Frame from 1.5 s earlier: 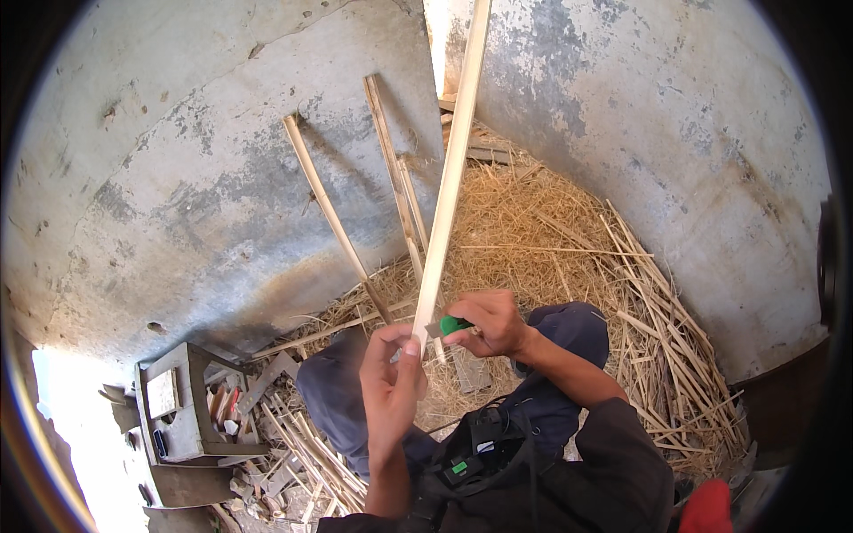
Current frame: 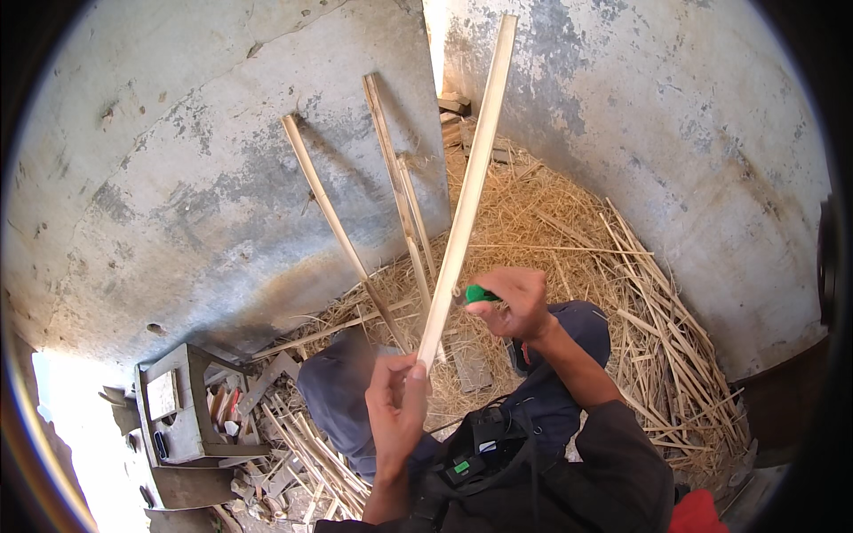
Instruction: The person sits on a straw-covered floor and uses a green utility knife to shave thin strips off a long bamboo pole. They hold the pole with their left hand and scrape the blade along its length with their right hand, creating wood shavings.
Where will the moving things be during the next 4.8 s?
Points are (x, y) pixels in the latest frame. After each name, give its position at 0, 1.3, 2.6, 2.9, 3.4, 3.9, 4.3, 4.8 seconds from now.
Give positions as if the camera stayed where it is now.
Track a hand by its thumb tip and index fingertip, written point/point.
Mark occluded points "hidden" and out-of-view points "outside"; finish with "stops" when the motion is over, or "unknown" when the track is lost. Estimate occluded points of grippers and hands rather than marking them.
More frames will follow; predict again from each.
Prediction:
long split bamboo strip: (460, 233) (471, 290) (482, 268) (460, 239) (444, 233) stops
green utility knife: (480, 294) (534, 185) (546, 222) (516, 239) (458, 340) stops
left hand: (420, 370)/(417, 362) (418, 422)/(419, 418) (423, 380)/(425, 369) (412, 372)/(421, 371) (414, 365)/(422, 360) (418, 368)/(419, 361) stops
right hand: (461, 308)/(472, 286) (520, 182)/(523, 178) (524, 201)/(503, 203) (518, 239)/(497, 239) (445, 359)/(451, 332) (444, 362)/(448, 338) (444, 359)/(452, 333) (444, 356)/(452, 330)

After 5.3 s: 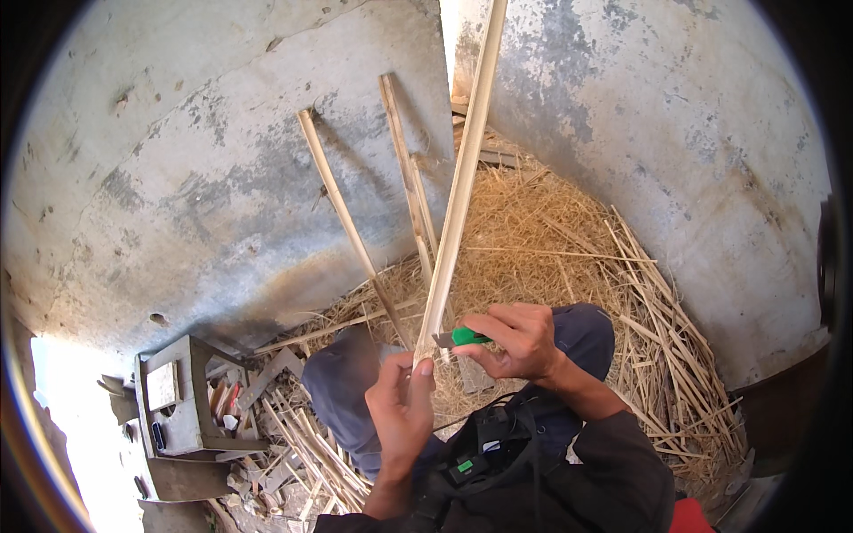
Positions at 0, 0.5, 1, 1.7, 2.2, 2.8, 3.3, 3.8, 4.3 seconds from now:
long split bamboo strip: (452, 229) (445, 229) (451, 232) (450, 234) (452, 237) (451, 239) (483, 246) (499, 246) (497, 232)
green utility knife: (468, 337) (464, 336) (514, 271) (466, 346) (471, 347) (470, 345) (515, 280) (511, 291) (498, 307)
left hand: (426, 363)/(425, 364) (422, 364)/(422, 366) (413, 372)/(419, 374) (424, 364)/(436, 363) (431, 369)/(439, 373) (429, 372)/(439, 378) (440, 394)/(446, 400) (444, 379)/(438, 379) (460, 357)/(454, 349)
right hand: (454, 350)/(467, 325) (451, 348)/(464, 327) (497, 276)/(502, 263) (452, 364)/(457, 338) (455, 363)/(465, 333) (454, 360)/(467, 330) (493, 288)/(504, 269) (487, 304)/(500, 287) (465, 324)/(484, 311)

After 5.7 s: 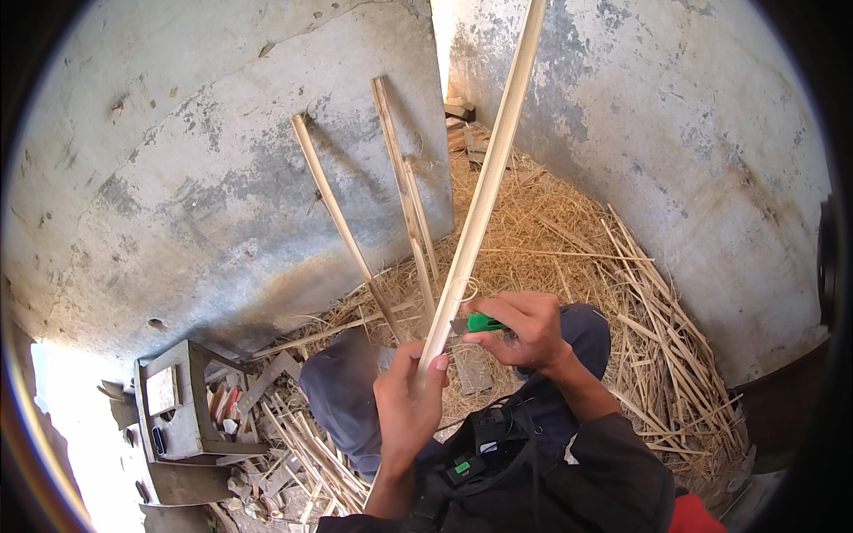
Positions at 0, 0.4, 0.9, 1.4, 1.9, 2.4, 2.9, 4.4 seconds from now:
long split bamboo strip: (473, 232) (486, 239) (490, 238) (486, 248) (480, 255) (473, 264) (472, 282) (439, 300)
green utility knife: (482, 322) (505, 303) (507, 306) (504, 314) (500, 316) (499, 308) (514, 273) (508, 181)
left hand: (442, 358)/(437, 349) (453, 365)/(442, 359) (451, 360)/(443, 355) (449, 372)/(444, 368) (443, 382)/(438, 379) (438, 389)/(435, 388) (437, 400)/(433, 396) (406, 421)/(405, 422)
right hand: (464, 339)/(474, 311) (481, 317)/(491, 290) (482, 321)/(492, 293) (481, 327)/(493, 302) (478, 328)/(490, 304) (478, 319)/(488, 299) (495, 280)/(503, 263) (491, 181)/(498, 180)

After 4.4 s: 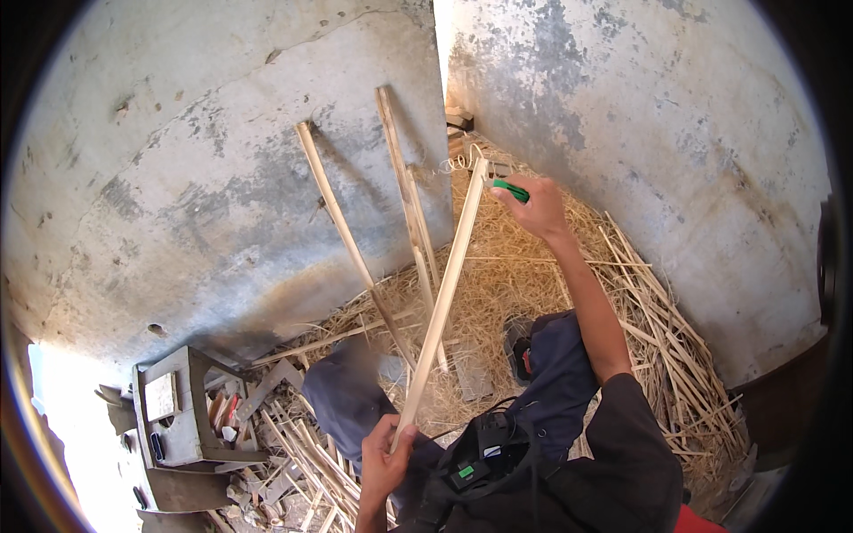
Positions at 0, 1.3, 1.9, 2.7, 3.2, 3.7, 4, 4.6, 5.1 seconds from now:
long split bamboo strip: (443, 306) (460, 305) (465, 308) (458, 307) (445, 283) (443, 260) (440, 251) (434, 257) (440, 266)
green utility knife: (509, 189) (534, 211) (534, 218) (523, 228) (497, 247) (463, 293) (462, 293) (457, 292) (470, 268)
left hand: (412, 426)/(410, 427) (412, 421)/(411, 425) (408, 429)/(418, 427) (439, 402)/(431, 370) (432, 353)/(430, 356) (441, 324)/(431, 333) (435, 319)/(433, 333) (431, 323)/(428, 339) (430, 331)/(427, 349)
right hand: (493, 190)/(499, 189) (512, 193)/(503, 189) (519, 201)/(503, 192) (500, 219)/(484, 212) (487, 254)/(480, 238) (453, 309)/(458, 286) (450, 309)/(458, 285) (445, 308)/(456, 285) (455, 282)/(465, 266)

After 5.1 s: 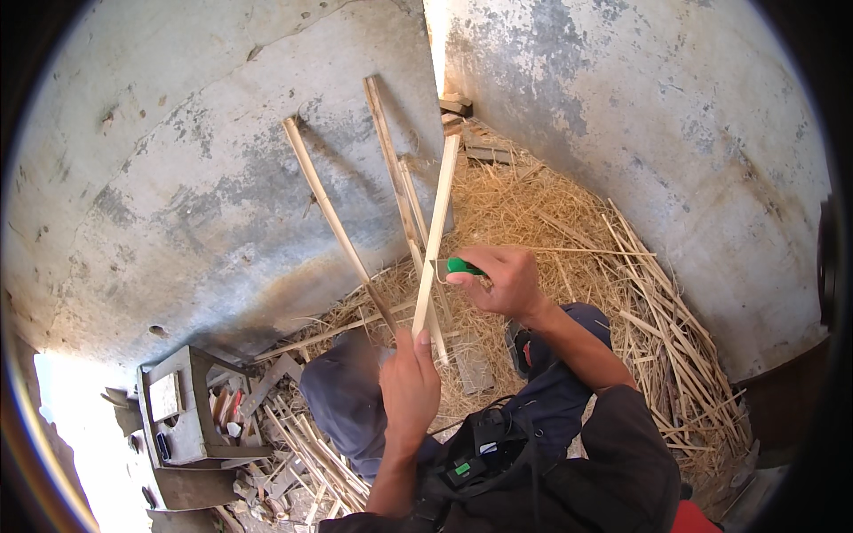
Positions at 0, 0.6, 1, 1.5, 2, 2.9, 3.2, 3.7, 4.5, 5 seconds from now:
long split bamboo strip: (431, 264) (446, 292) (445, 294) (457, 321) (437, 300) (444, 278) (430, 261) (425, 259) (434, 288) (436, 301)
green utility knife: (461, 266) (501, 218) (498, 221) (572, 165) (489, 252) (466, 290) (445, 314) (443, 308) (475, 249) (491, 221)
left hand: (421, 332)/(419, 350) (429, 362)/(425, 376) (427, 368)/(426, 384) (431, 400)/(431, 404) (415, 381)/(420, 404) (426, 358)/(430, 372) (421, 343)/(423, 352) (421, 340)/(415, 352) (426, 360)/(416, 370) (425, 377)/(415, 386)
right hand: (445, 281)/(456, 264) (485, 220)/(493, 210) (482, 226)/(489, 216) (552, 153)/(552, 157) (472, 258)/(478, 246) (452, 305)/(461, 282) (435, 330)/(445, 304) (432, 323)/(443, 299) (461, 257)/(471, 244) (484, 213)/(492, 210)

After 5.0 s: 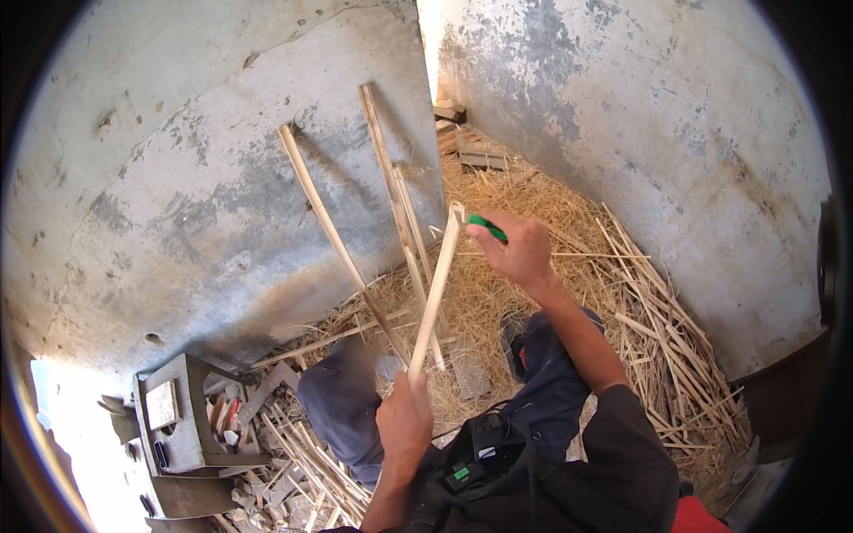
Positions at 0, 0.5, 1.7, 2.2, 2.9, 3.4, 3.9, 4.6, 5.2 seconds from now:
long split bamboo strip: (432, 306) (427, 316) (409, 276) (417, 295) (434, 322) (442, 320) (442, 325) (421, 318) (422, 310)
green utility knife: (485, 227) (485, 238) (430, 319) (447, 283) (502, 220) (499, 251) (497, 255) (470, 278) (466, 285)
left hand: (423, 382)/(413, 391) (413, 392)/(417, 406) (404, 353)/(410, 363) (409, 372)/(411, 384) (415, 396)/(422, 421) (421, 394)/(423, 403) (436, 381)/(424, 361) (420, 368)/(407, 352) (423, 364)/(407, 347)
right hand: (478, 219)/(487, 216) (472, 239)/(472, 232) (421, 332)/(432, 312) (437, 285)/(446, 269) (487, 219)/(482, 216) (474, 251)/(460, 242) (476, 258)/(463, 244) (455, 295)/(462, 271) (449, 301)/(461, 279)

